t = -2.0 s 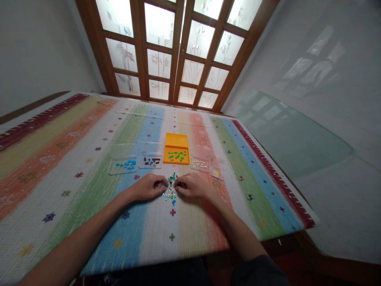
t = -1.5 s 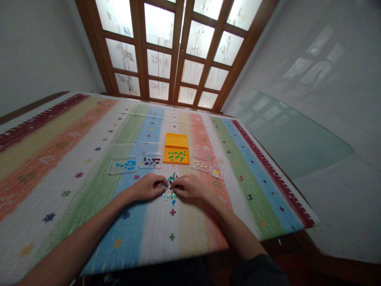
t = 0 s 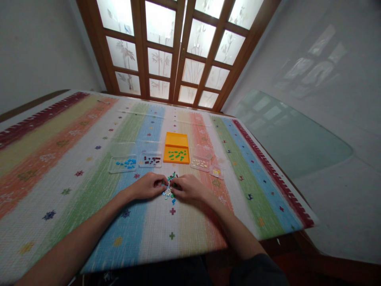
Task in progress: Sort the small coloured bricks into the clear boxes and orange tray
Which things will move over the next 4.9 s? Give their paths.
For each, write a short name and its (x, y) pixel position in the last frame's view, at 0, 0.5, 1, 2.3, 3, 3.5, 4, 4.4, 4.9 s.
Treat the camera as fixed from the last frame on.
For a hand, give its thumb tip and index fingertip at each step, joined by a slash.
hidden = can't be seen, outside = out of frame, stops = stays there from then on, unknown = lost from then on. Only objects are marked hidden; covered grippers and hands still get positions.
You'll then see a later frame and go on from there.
small cream brick: (170, 185) (171, 184) (198, 162) (202, 162) hidden hidden hidden hidden hidden
left hand: (165, 188)/(167, 189) (166, 188)/(167, 189) (166, 188)/(167, 189) (166, 187)/(167, 189) (164, 187)/(166, 188) (163, 190)/(165, 190) (164, 195)/(165, 195) (162, 195)/(166, 197) (165, 191)/(165, 192)
right hand: (172, 190)/(171, 189) (171, 189)/(173, 188) (198, 165)/(198, 164) (205, 163)/(204, 162) (173, 193)/(171, 193) (175, 193)/(170, 194) (170, 195)/(167, 196) (172, 194)/(171, 195) (172, 189)/(172, 188)

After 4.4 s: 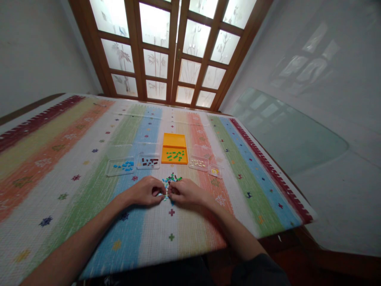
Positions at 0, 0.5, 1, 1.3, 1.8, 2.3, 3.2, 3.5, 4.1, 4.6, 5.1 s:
small yellow brick: hidden (170, 187) (168, 180) (168, 180) (179, 173) (215, 166) (217, 166) hidden hidden hidden hidden
left hand: (161, 197)/(165, 199) (163, 192)/(164, 194) (166, 181)/(165, 182) (167, 182)/(166, 182) (168, 182)/(167, 183) (158, 171)/(162, 179) (156, 170)/(161, 179) (161, 173)/(162, 182) (163, 177)/(166, 178) (160, 182)/(165, 182) (167, 181)/(165, 182)
right hand: (171, 195)/(170, 196) (171, 190)/(171, 189) (168, 181)/(167, 182) (169, 181)/(168, 181) (180, 174)/(182, 172) (217, 167)/(216, 167) (219, 166)/(216, 166) (202, 174)/(199, 173) (186, 175)/(182, 174) (189, 177)/(184, 178) (191, 175)/(187, 175)

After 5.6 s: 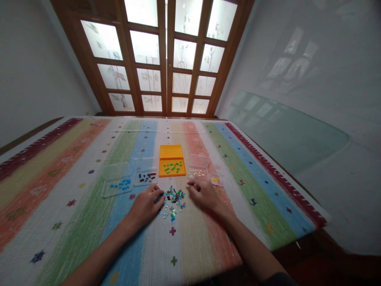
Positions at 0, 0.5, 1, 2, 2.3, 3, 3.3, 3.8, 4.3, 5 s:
small blue brick: (163, 195) (164, 194) (139, 177) (118, 182) (116, 180) (113, 179) (115, 180) (118, 181) hidden hidden
left hand: (164, 197)/(165, 198) (164, 196)/(166, 198) (138, 179)/(138, 179) (117, 184)/(119, 185) (116, 183)/(118, 182) (112, 184)/(114, 181) (113, 184)/(118, 181) (116, 186)/(122, 183) (127, 182)/(131, 179) (158, 205)/(161, 209)

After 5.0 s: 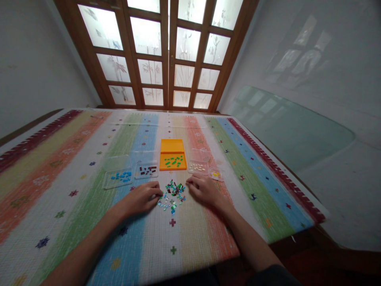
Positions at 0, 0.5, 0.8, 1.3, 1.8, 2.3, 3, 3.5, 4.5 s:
small blue brick: (161, 195) (131, 174) (115, 174) (118, 177) hidden hidden hidden hidden hidden
small blue brick: hidden hidden hidden hidden hidden hidden (161, 203) (133, 178) (121, 176)
left hand: (158, 197)/(162, 201) (129, 177)/(130, 176) (114, 178)/(115, 177) (116, 179)/(117, 179) (122, 177)/(122, 176) (156, 206)/(158, 206) (159, 206)/(157, 207) (132, 182)/(131, 181) (117, 178)/(119, 178)

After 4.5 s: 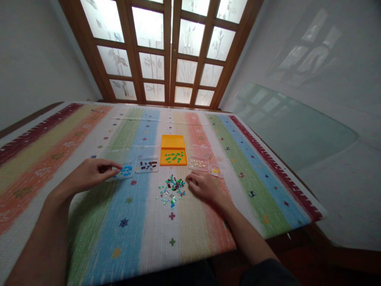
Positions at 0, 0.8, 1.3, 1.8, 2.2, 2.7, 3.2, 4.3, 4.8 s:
small dark red brick: hidden (163, 194) (149, 168) (143, 163) (143, 162) hidden hidden hidden hidden
small dark red brick: hidden hidden hidden hidden hidden hidden (170, 185) (171, 182) (150, 165)
left hand: (118, 171)/(120, 171) (161, 196)/(163, 199) (148, 170)/(148, 171) (143, 164)/(144, 167) (143, 164)/(144, 167) (169, 188)/(171, 188) (169, 188)/(172, 188) (172, 186)/(171, 190) (149, 167)/(150, 164)

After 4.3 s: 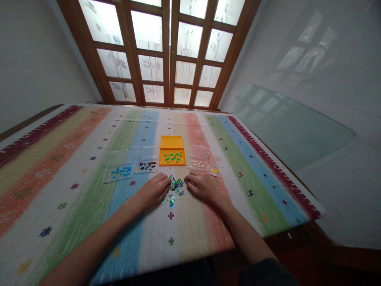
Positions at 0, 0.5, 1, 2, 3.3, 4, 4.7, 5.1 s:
small dark red brick: (170, 182) (149, 165) (143, 161) hidden hidden hidden hidden hidden
small dark red brick: hidden hidden hidden (168, 181) (143, 164) hidden hidden hidden
left hand: (170, 186)/(170, 191) (148, 167)/(149, 165) (141, 163)/(144, 160) (167, 183)/(169, 184) (142, 165)/(143, 165) (146, 170)/(150, 169) (158, 189)/(159, 191) (158, 187)/(158, 190)
right hand: (188, 182)/(186, 185) (188, 182)/(186, 185) (189, 183)/(186, 185) (188, 182)/(186, 186) (188, 182)/(186, 185) (189, 183)/(187, 185) (169, 186)/(166, 184) (166, 186)/(166, 185)

